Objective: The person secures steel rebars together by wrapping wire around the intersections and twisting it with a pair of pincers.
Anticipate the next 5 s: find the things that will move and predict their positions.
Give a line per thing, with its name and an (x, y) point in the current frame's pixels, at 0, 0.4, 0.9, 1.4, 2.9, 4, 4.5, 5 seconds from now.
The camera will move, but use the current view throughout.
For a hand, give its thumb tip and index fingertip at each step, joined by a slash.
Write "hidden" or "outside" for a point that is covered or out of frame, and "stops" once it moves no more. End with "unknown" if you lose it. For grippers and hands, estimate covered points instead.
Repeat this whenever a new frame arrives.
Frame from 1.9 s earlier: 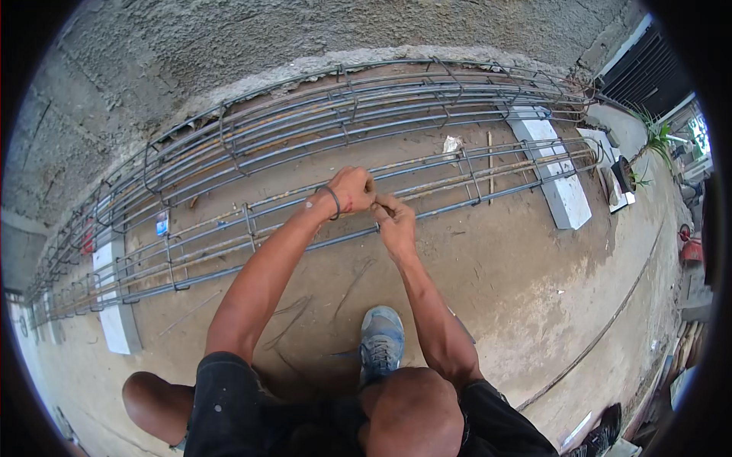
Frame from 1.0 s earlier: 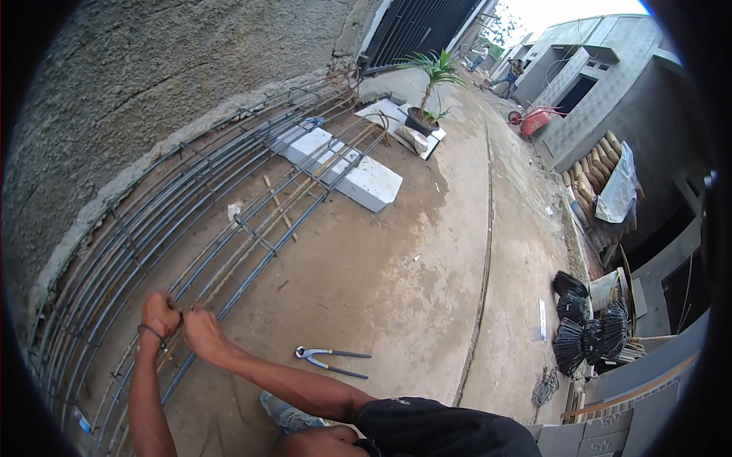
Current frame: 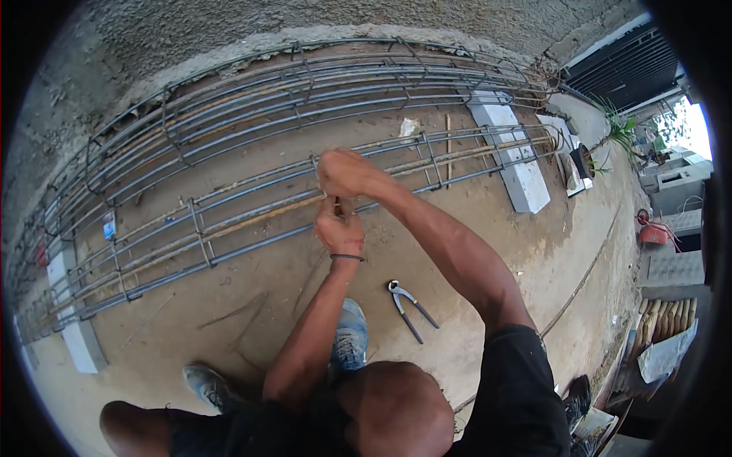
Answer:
steel pincers with dark blue handles: (408, 306) (408, 306) (408, 306) (408, 306) (415, 296) (344, 215) (346, 218) (358, 222)
left hand: (345, 201)/(336, 197) (354, 206)/(337, 186) (304, 225)/(305, 216) (308, 220)/(310, 213) (334, 201)/(333, 205) (338, 216)/(344, 211) (339, 220)/(346, 214) (341, 208)/(366, 209)
right hand: (321, 186)/(332, 180) (326, 182)/(335, 199) (323, 187)/(327, 202) (325, 199)/(335, 198) (439, 345)/(433, 337) (392, 245)/(347, 248) (389, 248)/(356, 243) (396, 257)/(388, 246)

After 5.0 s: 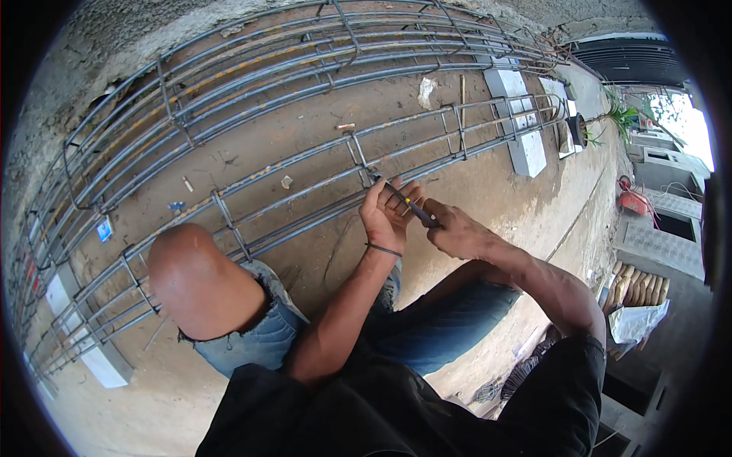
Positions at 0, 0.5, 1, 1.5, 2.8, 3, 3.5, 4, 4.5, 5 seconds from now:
steel pincers with dark blue handles: (408, 203) (425, 203) (424, 193) (423, 202) (421, 188) (420, 189) (426, 204) (422, 181) (415, 206) (414, 177)
left hand: (381, 180)/(401, 179) (411, 167)/(413, 182) (410, 160)/(422, 165) (407, 159)/(403, 178) (396, 152)/(417, 150) (395, 151)/(411, 156) (397, 159)/(397, 179) (403, 142)/(407, 158) (391, 162)/(392, 181) (390, 143)/(393, 160)
right hand: (436, 232)/(427, 220) (434, 243)/(450, 190) (461, 209)/(464, 195) (441, 225)/(449, 223) (445, 166)/(455, 195) (444, 171)/(451, 202) (433, 228)/(439, 239) (452, 198)/(456, 166) (430, 233)/(433, 240) (457, 189)/(450, 170)

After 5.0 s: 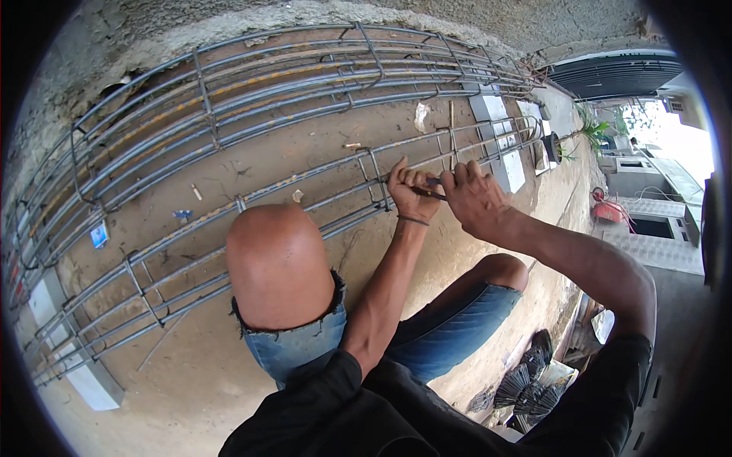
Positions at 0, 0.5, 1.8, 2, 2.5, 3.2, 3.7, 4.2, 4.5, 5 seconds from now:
steel pincers with dark blue handles: (428, 187) (432, 185) (453, 257) (454, 249) (499, 193) hidden hidden hidden hidden hidden
long narrow rebar cage: (326, 199) (326, 199) (326, 199) (326, 199) (326, 199) (326, 199) (145, 277) (144, 279) (146, 277) (150, 274)
left hand: (398, 160)/(402, 174) (412, 167)/(425, 168) (381, 166)/(375, 139) (383, 171)/(375, 139) (382, 236)/(387, 176) (144, 322)/(152, 309) (137, 304)/(140, 292) (135, 301)/(139, 294) (135, 306)/(138, 297) (135, 308)/(138, 301)
right hand: (461, 199)/(455, 182) (468, 198)/(461, 172) (445, 298)/(444, 287) (452, 289)/(452, 283) (507, 220)/(513, 199) (430, 165)/(429, 165) (399, 192)/(402, 179) (389, 202)/(395, 180) (387, 202)/(393, 181) (391, 191)/(398, 183)

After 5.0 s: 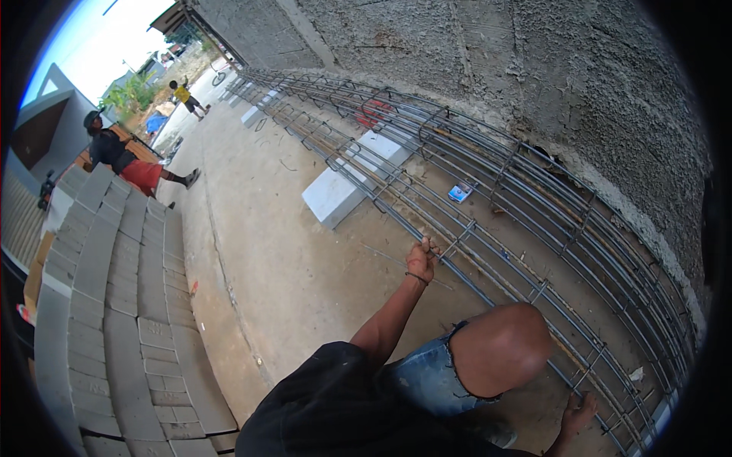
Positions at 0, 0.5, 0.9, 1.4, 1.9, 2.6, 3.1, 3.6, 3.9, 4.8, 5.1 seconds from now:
long narrow rebar cage: (455, 242) (458, 240) (459, 239) (457, 239) (459, 242) (462, 248) (461, 248) (459, 247) (444, 258) (471, 269) (501, 284)
left hand: (424, 235)/(429, 237) (423, 234)/(428, 236) (425, 236)/(429, 236) (424, 235)/(428, 236) (386, 230)/(406, 232) (393, 219)/(408, 233) (395, 220)/(407, 233) (392, 218)/(405, 235) (375, 216)/(384, 240) (414, 185)/(417, 191) (438, 181)/(439, 193)
right hand: (573, 397)/(582, 397) (573, 396)/(581, 399) (574, 397)/(581, 399) (574, 395)/(581, 398) (565, 394)/(577, 393) (570, 390)/(578, 397) (570, 389)/(579, 394) (570, 386)/(581, 395) (571, 396)/(581, 404) (609, 343)/(606, 362) (619, 383)/(622, 384)

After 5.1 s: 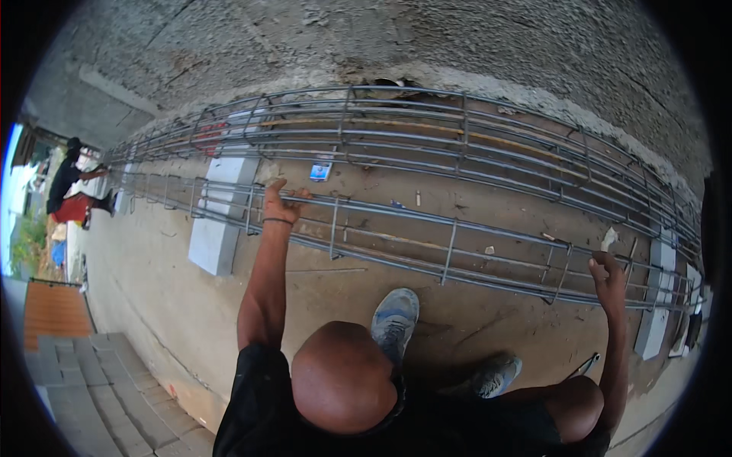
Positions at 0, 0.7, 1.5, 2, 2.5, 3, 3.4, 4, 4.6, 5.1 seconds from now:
long narrow rebar cage: (400, 240) (518, 253) (520, 254) (499, 253) stops
long rusty rebar rod: hidden (499, 253) (499, 253) (499, 253) (482, 249) stops
left hand: (281, 179)/(291, 188) (317, 226)/(309, 217) (313, 190)/(311, 203) (340, 222)/(336, 214) (376, 246)/(369, 240) (382, 248)/(371, 247) (370, 236)/(371, 227) (370, 244)/(375, 231) (377, 239)/(379, 224) (427, 272)/(428, 263)
right hand: (592, 261)/(595, 257) (541, 301)/(556, 288) (547, 293)/(554, 284) (568, 304)/(575, 295) (570, 310)/(573, 303) (558, 275)/(561, 275) (562, 258)/(568, 254) (558, 269)/(568, 260) (566, 287)/(572, 280) (491, 318)/(487, 311)

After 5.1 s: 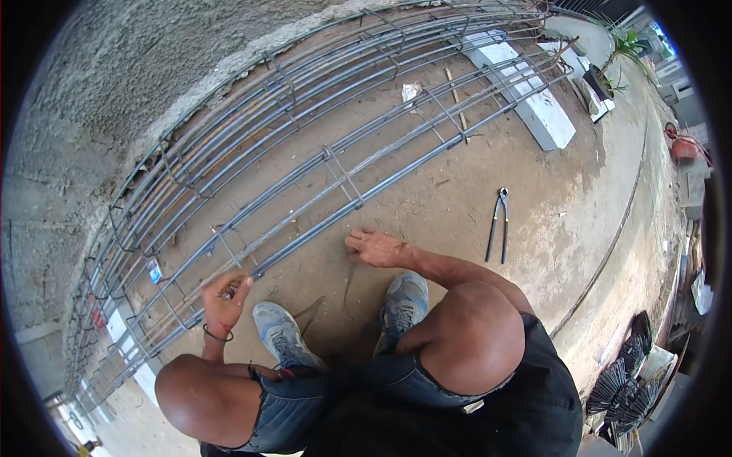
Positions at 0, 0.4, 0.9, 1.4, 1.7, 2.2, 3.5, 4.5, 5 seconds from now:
steel pincers with dark blue handles: (499, 223) (499, 223) (499, 223) (498, 228) (579, 208) (594, 187) hidden hidden hidden
long rusty rebar rod: (297, 213) (297, 213) (297, 213) (297, 213) (297, 213) (297, 213) (297, 213) (393, 162) (389, 161)
thin tie wire: (349, 268) (419, 223) hidden hidden hidden hidden (523, 71) (556, 94) (531, 80)
left hand: (245, 282)/(242, 274) (293, 285)/(298, 272) (482, 139)/(478, 154) (493, 86)/(494, 98) (505, 91)/(507, 101) (493, 28)/(496, 33) (519, 78)/(519, 75) (519, 79)/(508, 88) (512, 73)/(503, 80)
right hand: (359, 259)/(352, 257) (416, 227)/(413, 227) (475, 226)/(489, 216) (497, 251)/(497, 247) (580, 239)/(568, 225) (589, 183)/(593, 190) (531, 81)/(523, 76) (562, 104)/(557, 102) (542, 88)/(542, 89)

